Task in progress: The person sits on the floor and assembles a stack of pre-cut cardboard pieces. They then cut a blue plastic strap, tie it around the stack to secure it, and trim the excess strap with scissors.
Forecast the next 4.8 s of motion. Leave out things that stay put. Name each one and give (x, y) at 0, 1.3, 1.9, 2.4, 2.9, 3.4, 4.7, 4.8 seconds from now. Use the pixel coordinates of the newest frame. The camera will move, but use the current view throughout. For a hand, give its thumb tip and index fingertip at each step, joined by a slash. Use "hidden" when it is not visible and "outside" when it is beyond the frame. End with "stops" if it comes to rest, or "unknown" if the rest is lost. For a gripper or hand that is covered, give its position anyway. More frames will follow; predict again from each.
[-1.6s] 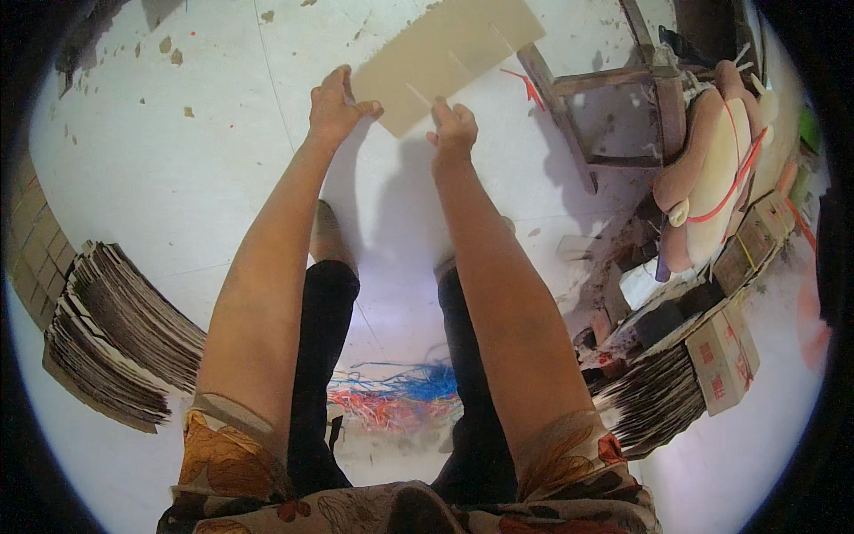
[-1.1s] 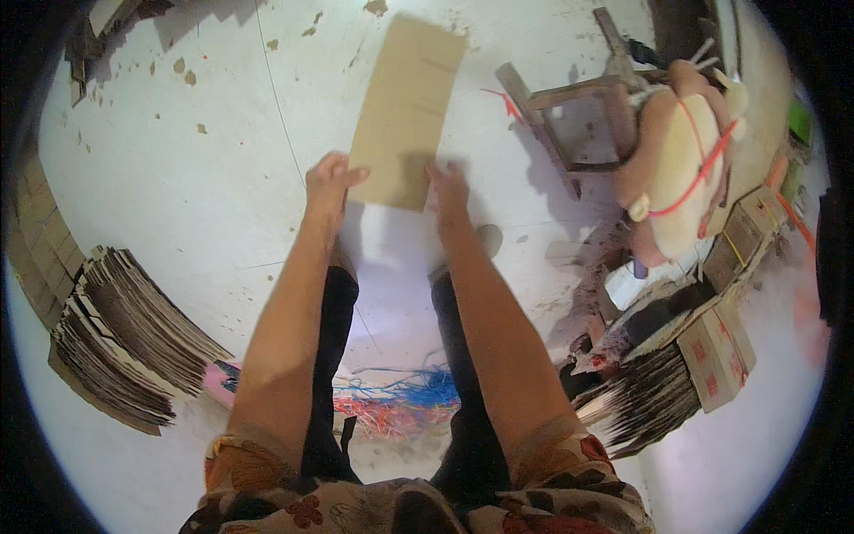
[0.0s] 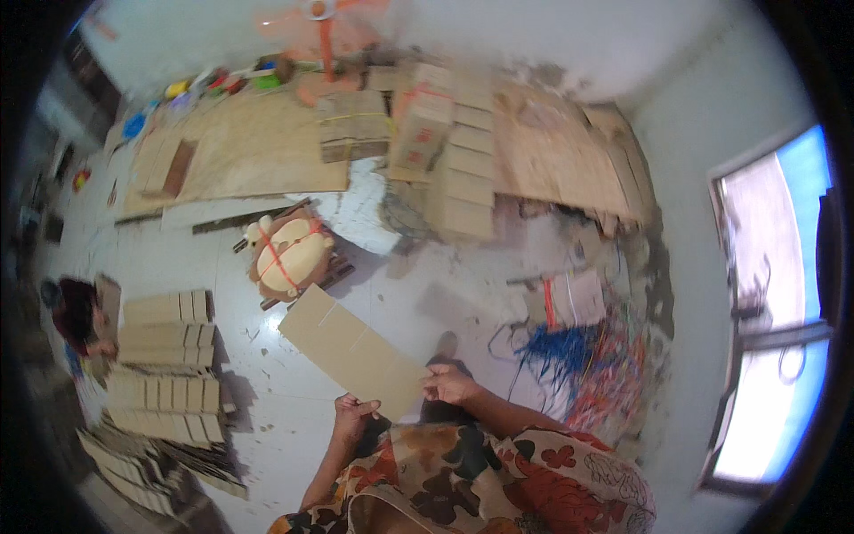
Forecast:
slotted cardboard sheet: (354, 352) (571, 184) (604, 124) stops
wooden stool with cardboard seat: (567, 300) (567, 300) (567, 300) (567, 300) (570, 301) (593, 317) (509, 487) (517, 485)
left hand: (375, 403)/(372, 397) (498, 251)/(490, 249) (510, 252)/(503, 249) (550, 271)/(544, 251) (553, 280)/(551, 273) (568, 283)/(572, 278) (537, 439)/(546, 442) (542, 406)/(551, 408)
right hand: (423, 376)/(421, 378) (596, 194)/(595, 194) (533, 303)/(534, 307) (541, 336)/(537, 354) (545, 314)/(545, 323) (552, 331)/(552, 335) (482, 466)/(481, 463) (489, 462)/(487, 459)

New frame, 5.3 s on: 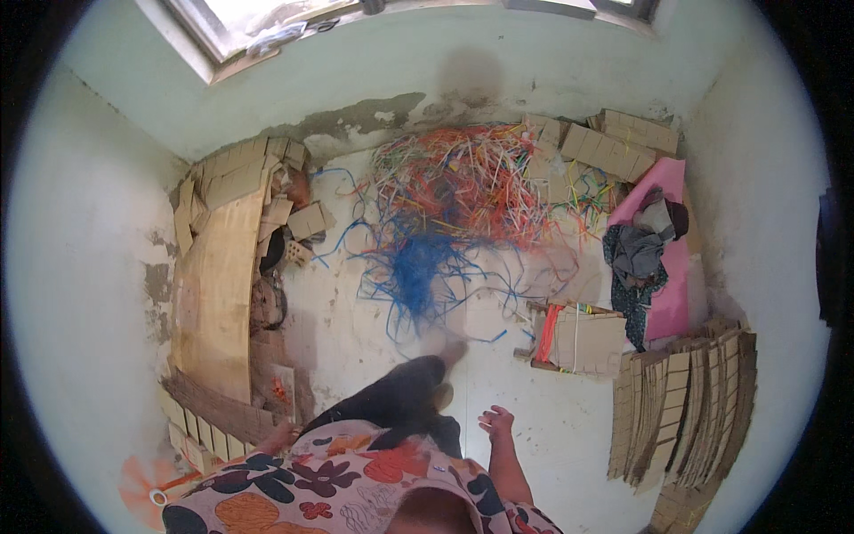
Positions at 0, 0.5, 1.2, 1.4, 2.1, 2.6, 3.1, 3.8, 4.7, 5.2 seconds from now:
metal scissors: (320, 25) (320, 25) (320, 25) (320, 25) (321, 33) (355, 134) (458, 393) (439, 421) (466, 475) (469, 464)
left hand: (301, 436)/(300, 431) (299, 425)/(299, 424) (276, 345)/(274, 349) (279, 344)/(281, 347) (258, 239)/(262, 242) (264, 234)/(269, 234) (324, 216)/(330, 218) (456, 206)/(459, 207) (556, 432)/(558, 426) (633, 432)/(639, 423)
right hand: (492, 413)/(492, 409) (483, 418)/(484, 416) (380, 162)/(380, 153) (353, 99)/(351, 92) (335, 34)/(332, 32) (355, 145)/(361, 130) (446, 389)/(451, 389) (432, 412)/(434, 414) (470, 471)/(469, 466) (474, 457)/(474, 455)

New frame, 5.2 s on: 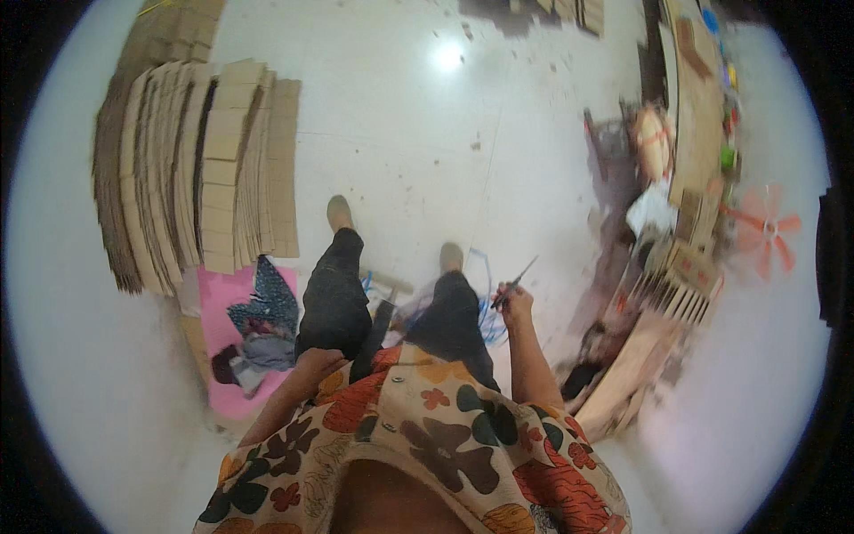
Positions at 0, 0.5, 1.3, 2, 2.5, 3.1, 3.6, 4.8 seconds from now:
metal scissors: (514, 284) (472, 252) (473, 279) (453, 285) stops
blue plastic strap: hidden hidden hidden hidden (485, 321) (495, 329) (521, 393) (419, 340)
left hand: (346, 363)/(335, 365) (291, 316)/(308, 288) (300, 284)/(302, 261) (313, 275)/(313, 259) (303, 270)/(305, 256) (308, 272)/(308, 258) (337, 280)/(340, 273) (337, 206)/(340, 194)
right hand: (504, 285)/(504, 285) (460, 255)/(464, 259) (460, 286)/(466, 290) (456, 306)/(466, 304) (475, 300)/(490, 310) (487, 331)/(485, 331) (548, 420)/(546, 416) (429, 368)/(432, 362)

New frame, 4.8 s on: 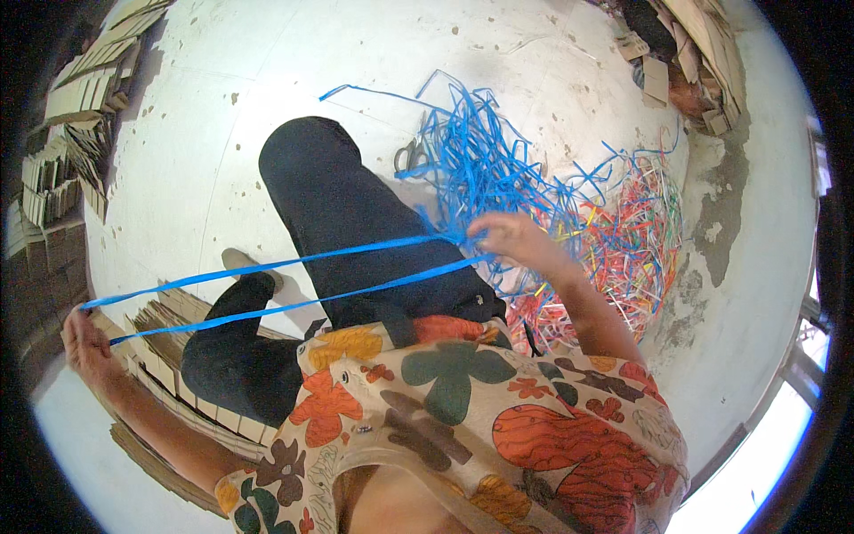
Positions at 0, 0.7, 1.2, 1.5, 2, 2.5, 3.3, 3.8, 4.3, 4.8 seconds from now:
blue plastic strap: (287, 263) (366, 324) (362, 214) (357, 258) (343, 268) (341, 275) (335, 276) (342, 275) (350, 264) (328, 257)
left hand: (75, 315)/(78, 307) (321, 247)/(304, 199) (348, 235)/(344, 225) (339, 243)/(336, 235) (307, 266)/(280, 258) (336, 275)/(324, 264) (321, 266)/(310, 246) (332, 277)/(317, 265) (337, 273)/(337, 263) (296, 261)/(298, 258)
right hand: (486, 244)/(479, 232) (436, 232)/(441, 230) (404, 223)/(391, 184) (367, 253)/(356, 249) (364, 251)/(359, 245) (356, 266)/(350, 263) (348, 274)/(344, 263) (358, 259)/(346, 252) (374, 242)/(362, 236) (384, 245)/(377, 236)

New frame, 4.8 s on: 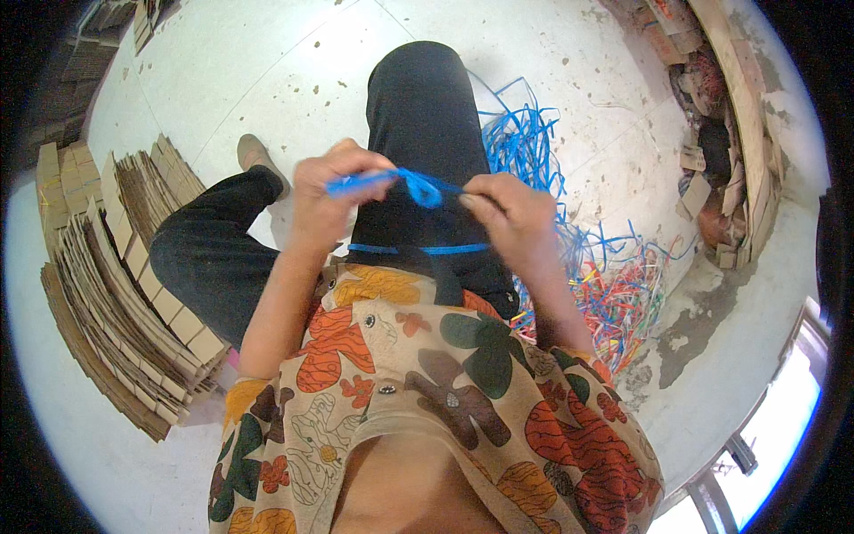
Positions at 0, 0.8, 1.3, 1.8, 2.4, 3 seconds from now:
metal scissors: hidden hidden (472, 143) (468, 144) (472, 156) (556, 181)
blue plastic strap: (420, 187) (348, 150) (370, 119) (378, 138) (387, 107) (429, 64)
left hand: (384, 174)/(385, 172) (192, 136)/(196, 135) (242, 100)/(251, 97) (310, 92)/(314, 96) (339, 80)/(341, 89) (408, 66)/(409, 69)
right hand: (475, 205)/(473, 194) (553, 245)/(556, 240) (536, 167)/(536, 170) (461, 146)/(472, 145) (470, 162)/(486, 156) (551, 196)/(541, 172)

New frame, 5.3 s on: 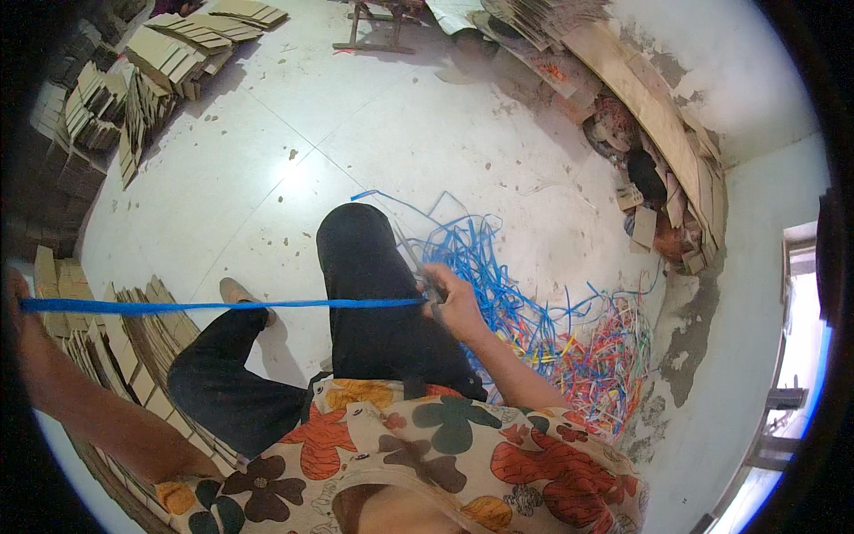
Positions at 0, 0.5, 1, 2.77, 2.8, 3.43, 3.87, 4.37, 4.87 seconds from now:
metal scissors: (424, 278) (572, 269) (556, 240) (419, 189) (417, 189) (445, 197) stops
blue plastic strap: (227, 306) (339, 385) (342, 381) (253, 409) (252, 407) (259, 395) (302, 363) (336, 294) (376, 314)
blue plastic strap: (410, 207) (410, 207) (410, 207) (410, 207) (410, 207) (394, 205) (411, 151) (550, 160) (414, 203)
right hand: (424, 304)/(422, 273) (567, 272)/(568, 261) (545, 244)/(546, 233) (418, 202)/(427, 198) (415, 202)/(424, 198) (410, 209)/(412, 206) (433, 192)/(432, 194) (611, 62)/(583, 47) (445, 238)/(441, 238)

